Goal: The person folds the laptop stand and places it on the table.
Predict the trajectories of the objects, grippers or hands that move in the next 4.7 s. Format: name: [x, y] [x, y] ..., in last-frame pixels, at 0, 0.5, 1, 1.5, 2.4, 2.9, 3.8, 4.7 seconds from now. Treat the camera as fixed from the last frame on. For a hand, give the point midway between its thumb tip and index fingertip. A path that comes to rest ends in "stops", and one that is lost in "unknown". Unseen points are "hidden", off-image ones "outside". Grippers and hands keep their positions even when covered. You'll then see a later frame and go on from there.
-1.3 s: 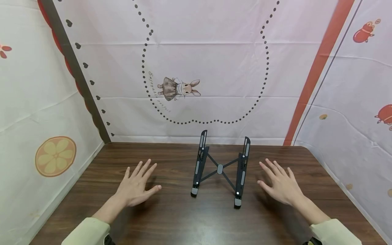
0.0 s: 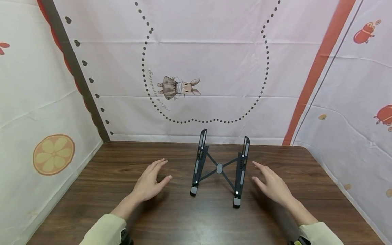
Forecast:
black folding laptop stand: [219, 168] [219, 168] [219, 168] [219, 168] [219, 168] [219, 169] [211, 167] [202, 166]
left hand: [167, 169] [174, 169] [179, 166] [184, 164] [195, 166] [194, 167] [186, 169] [177, 170]
right hand: [252, 171] [248, 170] [247, 169] [244, 170] [242, 172] [241, 173] [233, 169] [223, 167]

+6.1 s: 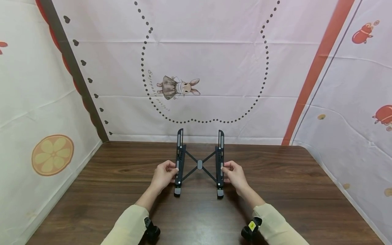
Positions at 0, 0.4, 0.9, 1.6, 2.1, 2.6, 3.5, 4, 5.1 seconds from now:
left hand: [175, 170] [175, 170] [176, 169] [178, 169] [180, 169] [182, 169] [186, 170] [189, 170] [196, 171]
right hand: [220, 168] [220, 168] [219, 168] [218, 168] [217, 168] [215, 168] [212, 168] [210, 168] [207, 169]

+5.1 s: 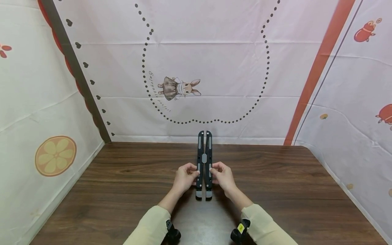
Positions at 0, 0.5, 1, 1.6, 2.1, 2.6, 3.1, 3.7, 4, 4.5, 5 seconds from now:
left hand: [196, 172] [199, 172] [199, 172] [199, 172] [200, 173] [201, 184] [203, 189] [205, 190] [203, 190] [199, 188] [193, 190]

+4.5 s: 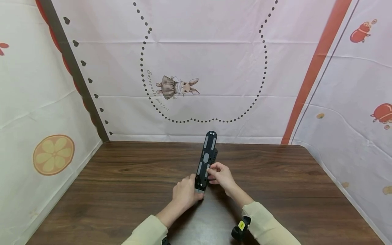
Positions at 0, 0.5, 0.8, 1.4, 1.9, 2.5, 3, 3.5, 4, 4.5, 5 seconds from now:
left hand: [197, 187] [192, 188] [188, 186] [183, 182] [181, 181] [180, 178] [180, 178] [177, 181] [176, 180] [175, 175] [174, 169]
right hand: [206, 170] [204, 170] [206, 169] [217, 155] [223, 149] [222, 150] stops

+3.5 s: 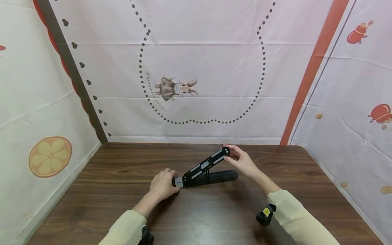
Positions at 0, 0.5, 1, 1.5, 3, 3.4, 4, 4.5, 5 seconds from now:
left hand: [176, 182] [175, 182] [174, 176] [173, 171] [186, 166] stops
right hand: [222, 152] [221, 152] [220, 152] [219, 151] [217, 151] [217, 151] [220, 165] [222, 175] [224, 176]

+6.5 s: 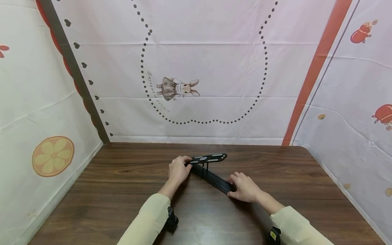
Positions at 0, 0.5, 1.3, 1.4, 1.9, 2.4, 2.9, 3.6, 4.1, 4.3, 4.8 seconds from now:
black folding laptop stand: [206, 167] [205, 170] [205, 175] [205, 175] [206, 176] [205, 176] stops
left hand: [189, 162] [190, 162] [193, 160] [194, 160] [197, 159] [199, 159] [198, 159] [196, 159] [193, 164] [193, 166] [196, 169]
right hand: [226, 190] [222, 197] [217, 203] [217, 203] [211, 201] [207, 202] [203, 202] [206, 195] [210, 178] [211, 174] [207, 171]

